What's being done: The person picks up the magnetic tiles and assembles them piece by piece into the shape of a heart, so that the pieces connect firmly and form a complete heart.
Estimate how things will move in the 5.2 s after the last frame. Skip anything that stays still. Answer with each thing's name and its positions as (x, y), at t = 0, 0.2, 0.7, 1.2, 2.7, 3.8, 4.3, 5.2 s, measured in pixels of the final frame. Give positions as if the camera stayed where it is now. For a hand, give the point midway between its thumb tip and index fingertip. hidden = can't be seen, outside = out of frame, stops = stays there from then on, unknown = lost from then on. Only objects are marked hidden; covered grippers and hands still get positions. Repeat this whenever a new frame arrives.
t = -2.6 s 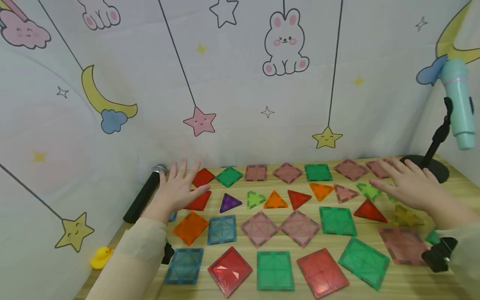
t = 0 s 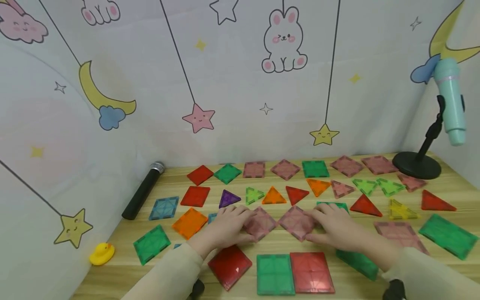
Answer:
pink square magnetic tile: (259, 224) (260, 224) (267, 231) (270, 234) (269, 243) stops
pink square magnetic tile: (298, 223) (298, 223) (299, 229) (300, 233) (301, 242) stops
green square magnetic tile: (334, 210) (334, 210) (334, 210) (334, 210) (324, 213) (321, 235) stops
red square magnetic tile: (229, 266) (229, 266) (229, 266) (229, 266) (230, 265) (235, 260) (248, 217) (300, 217)
left hand: (254, 225) (253, 224) (259, 233) (259, 230) (243, 242) (237, 258) (245, 209) (295, 208)
right hand: (298, 225) (295, 224) (301, 233) (300, 231) (307, 211) (310, 224) (310, 224) (311, 220)

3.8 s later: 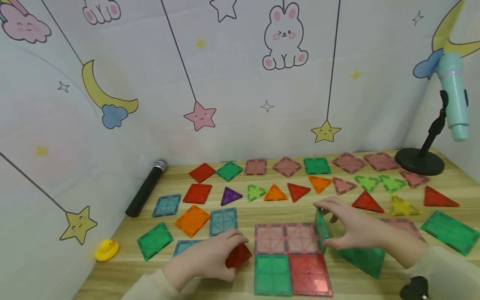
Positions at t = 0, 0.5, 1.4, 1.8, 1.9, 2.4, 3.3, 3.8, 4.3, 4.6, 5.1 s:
red square magnetic tile: (237, 256) (250, 214) (301, 214) stops
blue square magnetic tile: (223, 223) (223, 223) (223, 223) (223, 223) (228, 220) (236, 227) (251, 212) (271, 216) stops
blue square magnetic tile: (185, 249) (185, 249) (185, 249) (185, 249) (185, 249) (185, 249) (185, 249) (185, 249) (185, 249) (185, 249) (197, 254)
left hand: (239, 254) (246, 206) (296, 205) (246, 209) (236, 214) (238, 226) (254, 202) (272, 209) (258, 210) (222, 214) (207, 258)

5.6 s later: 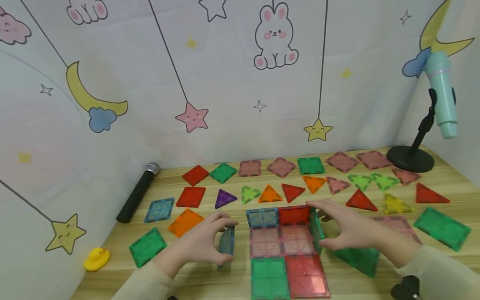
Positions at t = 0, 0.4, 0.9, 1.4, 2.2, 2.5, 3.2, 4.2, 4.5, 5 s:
blue square magnetic tile: (227, 244) (246, 236) stops
orange square magnetic tile: (186, 224) (186, 224) (186, 224) (203, 239) (212, 246) (226, 264) (243, 276) stops
green square magnetic tile: (358, 257) (358, 257) (358, 257) (358, 257) (358, 257) (358, 257) (358, 257) (354, 252) (350, 251) (334, 261)
left hand: (232, 238) (242, 233) (213, 220) (210, 236) (221, 238) (227, 250) (237, 266) (250, 222) stops
right hand: (305, 219) (305, 219) (305, 220) (305, 220) (305, 220) (304, 219) (305, 219) (331, 241) (328, 243) (323, 251)

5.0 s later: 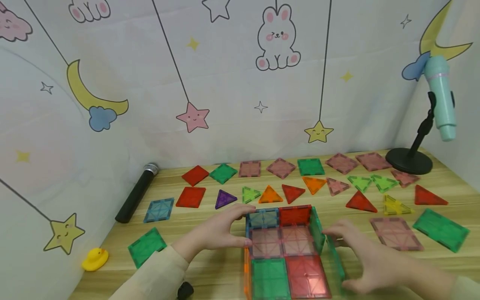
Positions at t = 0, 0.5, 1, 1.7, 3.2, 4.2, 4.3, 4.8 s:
green square magnetic tile: (336, 261) (330, 269) stops
pink square magnetic tile: (396, 234) (396, 234) (371, 237) (360, 224) (307, 281) (311, 291) stops
right hand: (324, 252) (336, 239) (359, 234) (350, 211) (309, 256) (310, 279) (310, 279) (356, 217)

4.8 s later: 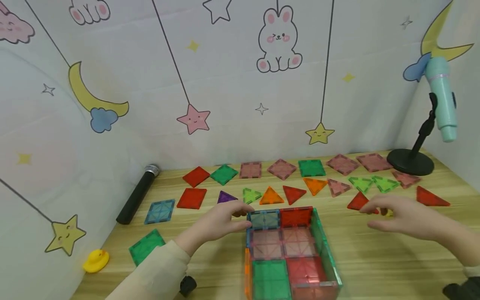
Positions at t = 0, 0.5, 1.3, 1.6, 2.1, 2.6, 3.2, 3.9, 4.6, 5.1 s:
green square magnetic tile: hidden hidden (361, 242) (354, 229) (308, 227) (278, 257) (269, 276) (269, 282) (271, 293) (271, 293)
left hand: (249, 216) (249, 217) (250, 217) (249, 213) (269, 208) (259, 235) (248, 252) (249, 284) (198, 227) (167, 245)

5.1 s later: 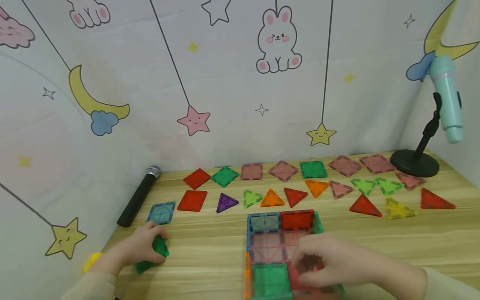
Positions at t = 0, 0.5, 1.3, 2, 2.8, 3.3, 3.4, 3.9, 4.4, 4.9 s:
green square magnetic tile: (154, 253) (186, 249) (237, 223) (264, 232) stops
blue square magnetic tile: (161, 213) (161, 213) (161, 213) (161, 213) (166, 222) (193, 212) (209, 211) (272, 225) (303, 224) (303, 228)
red square magnetic tile: (192, 201) (192, 201) (192, 201) (192, 201) (192, 201) (192, 201) (192, 201) (192, 201) (192, 201) (200, 209)
left hand: (168, 248) (188, 246) (239, 222) (242, 219) (170, 222) (196, 215) (212, 214) (270, 228) (244, 213) (200, 213)
right hand: (293, 271) (299, 265) (302, 247) (307, 243) (307, 243) (306, 230) (301, 225) (282, 214) (299, 217) (302, 225)

